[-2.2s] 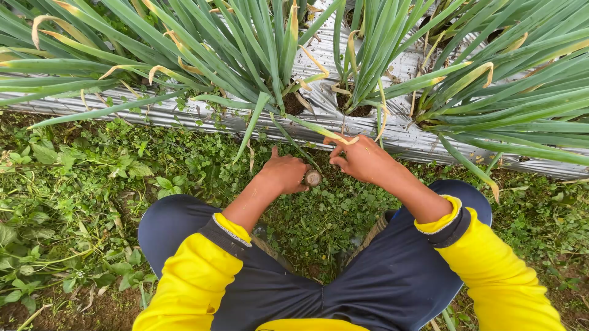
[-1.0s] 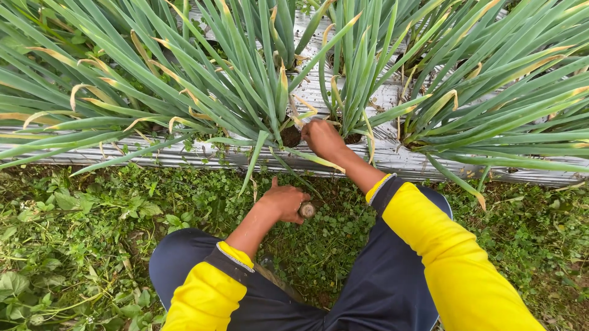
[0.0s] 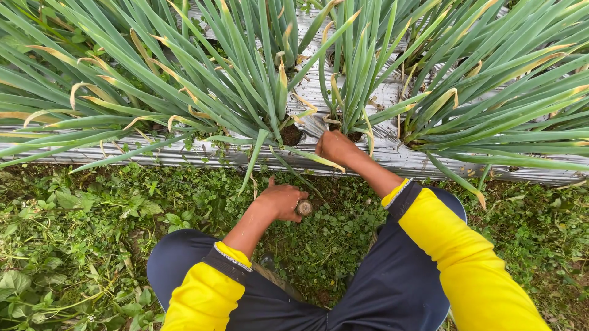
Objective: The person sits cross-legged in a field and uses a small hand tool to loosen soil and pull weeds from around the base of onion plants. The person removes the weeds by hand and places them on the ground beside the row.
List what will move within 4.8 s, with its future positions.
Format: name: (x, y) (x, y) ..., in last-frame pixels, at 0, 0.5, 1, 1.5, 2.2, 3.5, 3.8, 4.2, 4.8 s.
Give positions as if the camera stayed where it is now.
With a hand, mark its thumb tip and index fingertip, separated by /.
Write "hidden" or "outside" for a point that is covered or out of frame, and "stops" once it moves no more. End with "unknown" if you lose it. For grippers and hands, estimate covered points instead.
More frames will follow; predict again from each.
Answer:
curved sickle with wooden handle: (304, 208) (300, 200) (301, 193) (328, 200) (307, 190) (282, 187) (283, 186) (295, 191) (270, 176)
left hand: (299, 218)/(307, 199) (296, 211)/(302, 195) (290, 201)/(286, 189) (257, 180)/(264, 158) (251, 148)/(245, 140) (233, 147)/(221, 136) (238, 146)/(226, 136) (236, 146)/(225, 136) (243, 146)/(229, 136)
right hand: (321, 157)/(320, 159) (333, 183)/(335, 192) (303, 205)/(298, 187) (336, 207)/(346, 192) (323, 204)/(331, 195) (295, 200)/(307, 195) (296, 197)/(306, 189) (306, 203)/(317, 195) (282, 190)/(290, 181)

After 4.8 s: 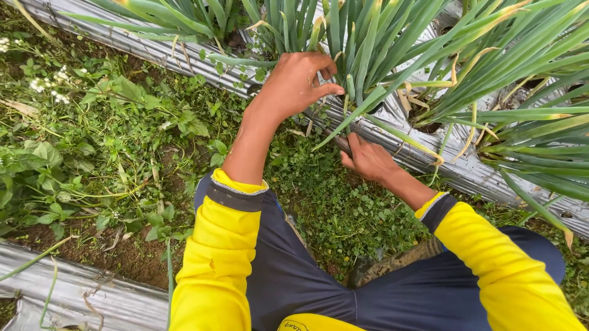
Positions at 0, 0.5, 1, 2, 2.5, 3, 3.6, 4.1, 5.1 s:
curved sickle with wooden handle: (331, 136) (347, 150) (371, 167) (355, 147) (379, 173) (377, 159) (357, 146) (371, 188) (358, 182)
left hand: (343, 93)/(331, 77) (346, 94)/(340, 76) (350, 95)/(341, 78) (353, 97)/(344, 79) (354, 97)/(349, 82) (355, 99)/(347, 83) (356, 100)/(347, 84) (360, 100)/(350, 83) (356, 106)/(348, 87)
right hand: (340, 154)/(350, 147) (360, 169)/(370, 167) (388, 191)/(400, 185) (365, 167)/(379, 166) (392, 192)/(403, 188) (385, 175)/(399, 172) (369, 169)/(383, 163) (385, 210)/(397, 207) (372, 219)/(373, 204)

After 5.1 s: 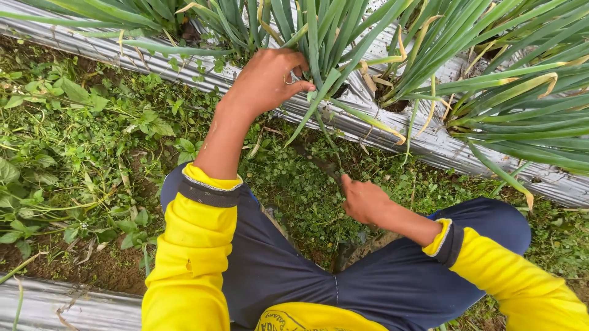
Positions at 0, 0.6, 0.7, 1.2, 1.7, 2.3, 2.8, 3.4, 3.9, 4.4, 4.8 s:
curved sickle with wooden handle: (329, 169) (346, 142) (348, 142) (344, 139) (350, 157) (351, 164) (339, 150) (337, 138) (338, 140) (345, 154) (333, 140)
left hand: (313, 91)/(303, 72) (305, 188)/(302, 180) (322, 192)/(329, 180) (292, 169)/(282, 151) (299, 165)/(277, 153) (282, 164)/(278, 160) (280, 169)/(277, 165) (294, 142)/(274, 136) (280, 151)/(281, 152) (284, 157)/(287, 160) (299, 171)/(299, 175)
right hand: (346, 205)/(347, 190) (362, 164)/(359, 143) (360, 162)/(357, 136) (356, 157)/(359, 142) (353, 169)/(360, 158) (361, 178)/(365, 168) (346, 163)/(353, 150) (344, 152)/(348, 140) (344, 153)/(347, 138) (353, 166)/(359, 158) (339, 154)/(343, 139)

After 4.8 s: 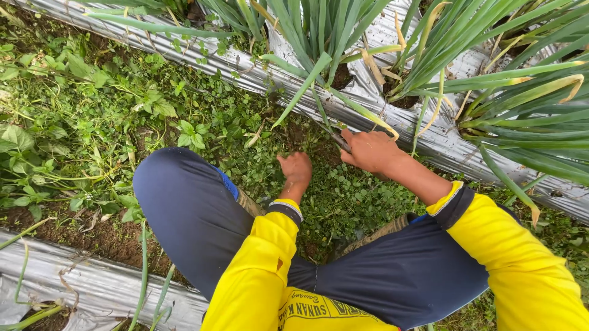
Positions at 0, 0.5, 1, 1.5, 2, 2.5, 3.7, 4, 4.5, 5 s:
curved sickle with wooden handle: (334, 135) (342, 140) (317, 140) (315, 147) (326, 149) (340, 155) (327, 131) (335, 129) (345, 146) (342, 146)
pale withered onion leaf: (254, 138) (254, 138) (243, 144) (250, 149) (255, 154) (273, 159) (269, 170) (265, 174) stops
left hand: (301, 164)/(302, 167) (319, 183)/(319, 186) (271, 155)/(254, 134) (279, 158)/(281, 161) (290, 163)/(291, 166) (306, 168)/(305, 170) (309, 190)/(298, 181) (307, 142)/(288, 142) (301, 166)/(293, 163) (300, 157)/(291, 158)
right hand: (338, 150)/(345, 135) (349, 157)/(357, 143) (324, 154)/(331, 141) (328, 160)/(332, 151) (341, 163)/(343, 151) (358, 175)/(362, 162) (338, 151)/(342, 132) (346, 154)/(352, 136) (353, 163)/(360, 147) (350, 163)/(355, 146)

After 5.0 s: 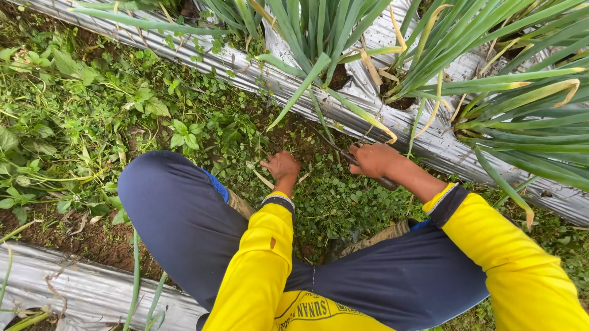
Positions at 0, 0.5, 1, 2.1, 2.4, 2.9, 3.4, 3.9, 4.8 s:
curved sickle with wooden handle: (339, 150) (322, 134) (325, 135) (357, 164) (340, 147) (358, 144) (346, 147) (332, 154) (321, 147)
pale withered onion leaf: (262, 177) (262, 177) (262, 177) (262, 177) (262, 177) (344, 191) (321, 190) stops
left hand: (296, 160)/(287, 161) (283, 160)/(283, 164) (282, 160)/(283, 163) (331, 186)/(326, 185) (329, 186)/(324, 189) (399, 207)/(398, 204) (277, 151)/(268, 140) (283, 111)/(274, 113) (279, 111)/(277, 103)
right hand: (347, 167)/(352, 149) (329, 160)/(336, 146) (332, 157)/(340, 145) (374, 184)/(377, 171) (352, 168)/(354, 152) (374, 166)/(377, 150) (364, 174)/(365, 159) (350, 182)/(351, 165) (346, 172)/(347, 166)

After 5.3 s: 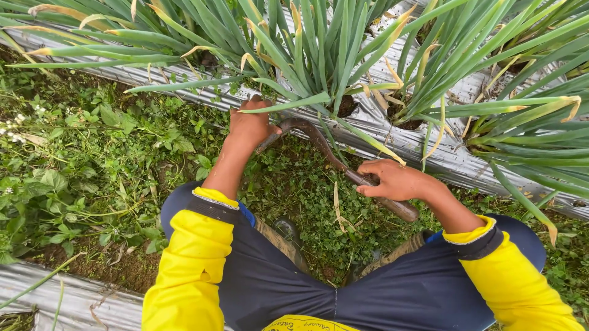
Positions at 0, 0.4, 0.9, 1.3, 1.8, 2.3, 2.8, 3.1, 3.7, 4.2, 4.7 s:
curved sickle with wooden handle: (333, 160) (338, 155) (342, 152) (341, 152) (337, 159) (334, 161) (331, 160) (333, 154) (337, 149) (332, 150) (330, 156)
left hand: (279, 132)/(271, 112) (267, 136)/(256, 111) (257, 134)/(253, 117) (251, 124)/(256, 119) (262, 132)/(271, 111) (286, 118)/(284, 115) (277, 95)/(274, 101) (271, 89)/(264, 97) (259, 87)/(246, 99) (268, 89)/(257, 109) (263, 89)/(250, 107)
right hand: (359, 189)/(355, 180) (365, 182)/(361, 175) (367, 180)/(369, 176) (364, 182)/(367, 172) (363, 178)/(364, 161) (358, 183)/(357, 170) (352, 185)/(357, 177) (353, 179)/(358, 174) (356, 176)/(360, 170) (351, 177)/(355, 170) (350, 179)/(355, 170)

